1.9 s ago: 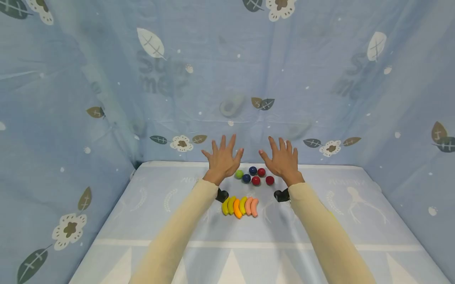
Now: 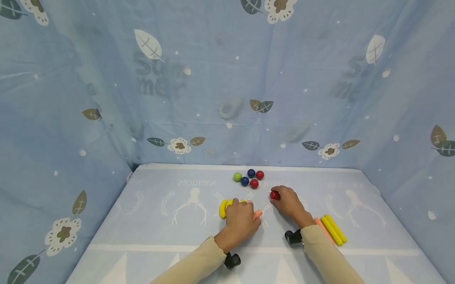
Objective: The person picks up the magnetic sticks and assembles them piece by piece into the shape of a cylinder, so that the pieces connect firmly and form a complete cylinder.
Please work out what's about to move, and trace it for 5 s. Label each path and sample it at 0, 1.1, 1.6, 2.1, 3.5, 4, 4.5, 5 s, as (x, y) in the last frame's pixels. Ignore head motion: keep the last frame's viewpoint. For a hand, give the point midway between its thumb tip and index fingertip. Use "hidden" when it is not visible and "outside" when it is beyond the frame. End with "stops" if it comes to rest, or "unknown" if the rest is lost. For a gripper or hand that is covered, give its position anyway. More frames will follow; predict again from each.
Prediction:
red magnetic ball: (274, 195) (266, 214) (261, 232) (258, 237) (248, 238) stops
pink curved magnetic stick: (257, 214) (245, 244) (245, 244) (244, 244) (239, 245) stops
left hand: (252, 218) (239, 249) stops
right hand: (270, 197) (262, 216) (256, 234) (254, 240) (242, 241) (245, 218) (247, 210) (248, 217)

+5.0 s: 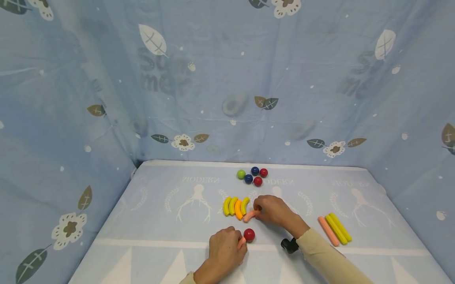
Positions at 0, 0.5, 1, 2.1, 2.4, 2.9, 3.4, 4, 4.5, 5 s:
red magnetic ball: (249, 234) (248, 234) (247, 234) (240, 237) (238, 235) hidden hidden hidden hidden hidden
pink curved magnetic stick: (241, 242) (240, 243) (241, 243) (240, 264) (239, 266) (238, 265) (236, 268) stops
pink curved magnetic stick: (250, 215) (256, 216) (263, 226) (251, 227) (248, 227) (246, 226) (246, 229) stops
red magnetic ball: (257, 181) (257, 181) (257, 181) (257, 181) (257, 181) (257, 181) (257, 181) (258, 184) (260, 197) (267, 211)
left hand: (241, 245) (241, 245) (240, 245) (238, 238) (240, 233) (239, 234) (238, 237) stops
right hand: (252, 214) (256, 218) (265, 228) (253, 229) (250, 230) (250, 218) (258, 184) (255, 185) (256, 198) (261, 212)

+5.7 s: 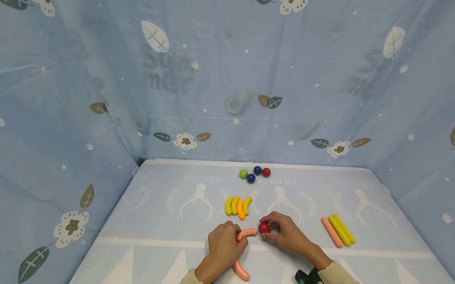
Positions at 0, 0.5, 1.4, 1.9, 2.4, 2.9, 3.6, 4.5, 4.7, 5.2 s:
pink curved magnetic stick: (240, 271) (241, 271) (243, 276) (244, 277) (246, 279) (247, 280) (248, 280) stops
pink curved magnetic stick: (246, 232) (245, 231) (242, 234) (238, 236) (236, 238) stops
red magnetic ball: (264, 228) (261, 230) (254, 232) (248, 232) (246, 233) (244, 233) (244, 232) (244, 233) stops
yellow curved magnetic stick: (246, 205) (246, 205) (246, 205) (246, 205) (246, 207) (253, 215) (261, 225) (258, 228) (257, 228) (254, 226)
right hand: (259, 230) (256, 232) (249, 233) (248, 216) (247, 206) (253, 217) (260, 228) (257, 232) (257, 231) (253, 229)

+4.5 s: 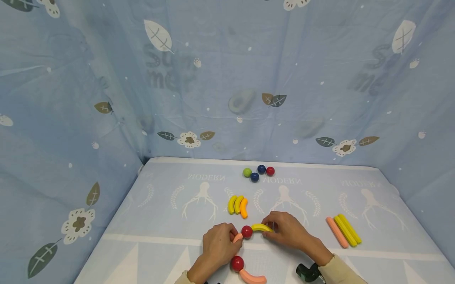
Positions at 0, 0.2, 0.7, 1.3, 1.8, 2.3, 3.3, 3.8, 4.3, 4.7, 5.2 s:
red magnetic ball: (237, 263) (237, 264) (237, 265) (237, 268) (238, 267) (239, 270) (241, 274) (242, 274) stops
pink curved magnetic stick: (252, 278) (252, 279) (255, 279) (255, 278) (255, 276) (257, 277) (265, 276) stops
pink curved magnetic stick: (237, 237) (237, 237) (237, 237) (235, 249) (233, 260) (232, 261) (231, 262) stops
yellow curved magnetic stick: (262, 227) (261, 227) (257, 225) (253, 225) (254, 225) (252, 225) (248, 226) (246, 227) stops
blue magnetic ball: (255, 177) (255, 177) (255, 177) (255, 177) (255, 177) (255, 177) (263, 202) (262, 219) (261, 226) (261, 228) (257, 228)
left hand: (237, 241) (237, 240) (241, 234) (248, 228) (248, 226) (246, 227) (242, 230) (241, 231) (240, 231) stops
right hand: (261, 231) (260, 231) (256, 228) (253, 227) (258, 198) (253, 178) (257, 204) (257, 220) (256, 229) (257, 230) (264, 252)

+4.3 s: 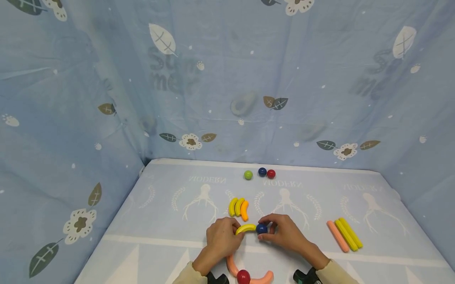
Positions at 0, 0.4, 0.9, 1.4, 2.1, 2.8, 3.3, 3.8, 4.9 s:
pink curved magnetic stick: (263, 281) (264, 281) (267, 280) (266, 278) (263, 274) (261, 273) (261, 271) (262, 272) (264, 275)
pink curved magnetic stick: (231, 265) (231, 266) (231, 268) (231, 268) (231, 269) (232, 272) stops
yellow curved magnetic stick: (246, 228) (246, 229) (244, 230) (243, 232) (244, 234) (244, 238) (245, 242) stops
blue magnetic ball: (262, 229) (261, 231) (257, 231) (257, 231) (258, 236) (258, 243) (258, 247) (261, 249) (262, 246)
left hand: (240, 233) (241, 234) (238, 235) (238, 235) (241, 236) (242, 241) (243, 244) (245, 245) (228, 266)
right hand: (257, 231) (258, 232) (265, 254) outside (256, 279) (255, 278) (254, 277) (253, 277) (249, 246)

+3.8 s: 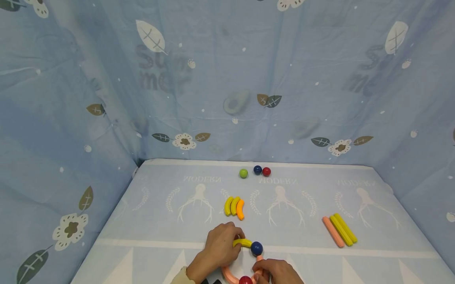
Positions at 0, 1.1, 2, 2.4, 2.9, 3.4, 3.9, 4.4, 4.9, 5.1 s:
red magnetic ball: (245, 281) (246, 281) (243, 261) (246, 245) (248, 242) stops
pink curved magnetic stick: (258, 271) (260, 274) (261, 270) (264, 254) (265, 251) stops
pink curved magnetic stick: (228, 275) (230, 273) (243, 236) (248, 224) stops
red magnetic ball: hidden (228, 251) (251, 230) (258, 219) (260, 215) stops
yellow curved magnetic stick: (242, 242) (242, 242) (263, 233) (270, 223) stops
blue magnetic ball: (257, 248) (259, 245) (274, 256) (278, 244) (279, 241) stops
pink straight magnetic stick: (333, 232) (333, 232) (333, 232) (333, 232) (333, 232) (330, 227) (328, 233) (298, 219) (271, 205) (267, 205)
left hand: (241, 244) (224, 267) (242, 235) (244, 228) stops
right hand: (250, 276) (245, 246) (260, 237) (266, 226) (283, 221) (328, 231) (331, 248) (300, 225) (269, 210) (263, 209)

